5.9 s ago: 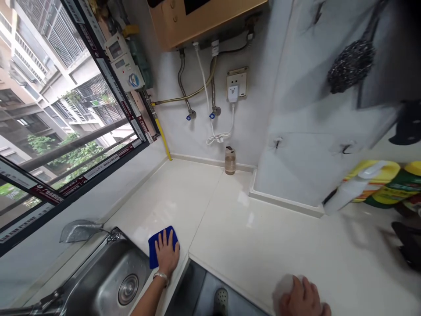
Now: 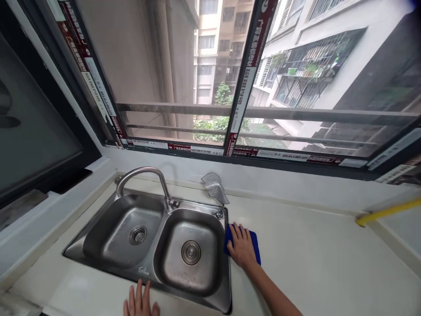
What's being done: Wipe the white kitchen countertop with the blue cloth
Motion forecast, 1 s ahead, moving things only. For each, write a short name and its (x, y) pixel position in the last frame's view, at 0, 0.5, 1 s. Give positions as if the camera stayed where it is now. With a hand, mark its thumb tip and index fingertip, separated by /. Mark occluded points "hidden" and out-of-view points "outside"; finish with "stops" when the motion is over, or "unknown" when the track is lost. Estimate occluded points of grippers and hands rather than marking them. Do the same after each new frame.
blue cloth: (242, 244) (244, 207) (239, 224)
right hand: (232, 242)/(230, 225) (236, 203)/(236, 194) (229, 224)/(224, 217)

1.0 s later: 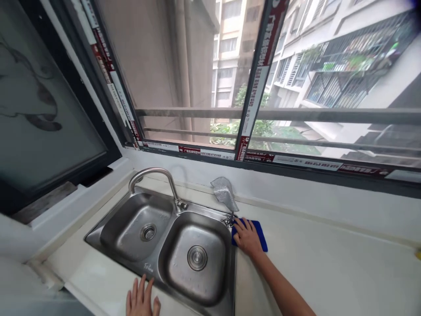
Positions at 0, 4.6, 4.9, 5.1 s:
blue cloth: (250, 234) (103, 288) (116, 288) (101, 277)
right hand: (239, 234)/(233, 225) (99, 305)/(73, 309) (110, 308)/(82, 315) (94, 288)/(72, 290)

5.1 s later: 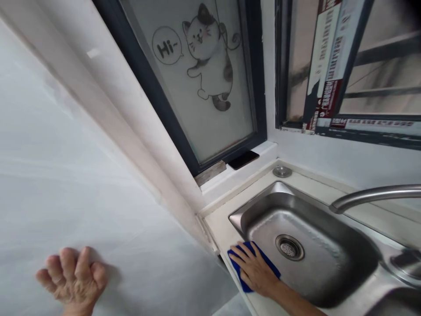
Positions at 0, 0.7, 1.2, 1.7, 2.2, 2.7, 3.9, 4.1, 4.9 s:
blue cloth: (253, 265) (221, 225) (228, 241) (237, 249) (209, 234) (201, 219) (233, 252) (240, 259) (206, 217)
right hand: (245, 270)/(228, 256) (211, 231)/(205, 224) (230, 258)/(217, 237) (245, 258)/(232, 247) (208, 237)/(204, 227) (204, 222)/(199, 214) unknown

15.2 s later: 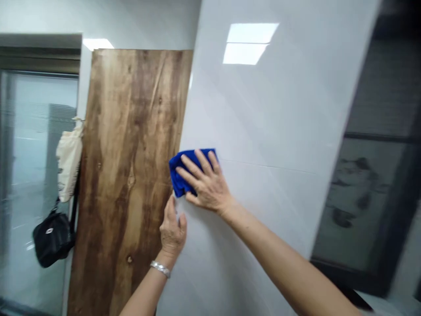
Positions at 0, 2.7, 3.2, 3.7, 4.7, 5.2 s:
blue cloth: (192, 170) outside outside outside outside outside
right hand: (189, 193)/(180, 172) outside unknown

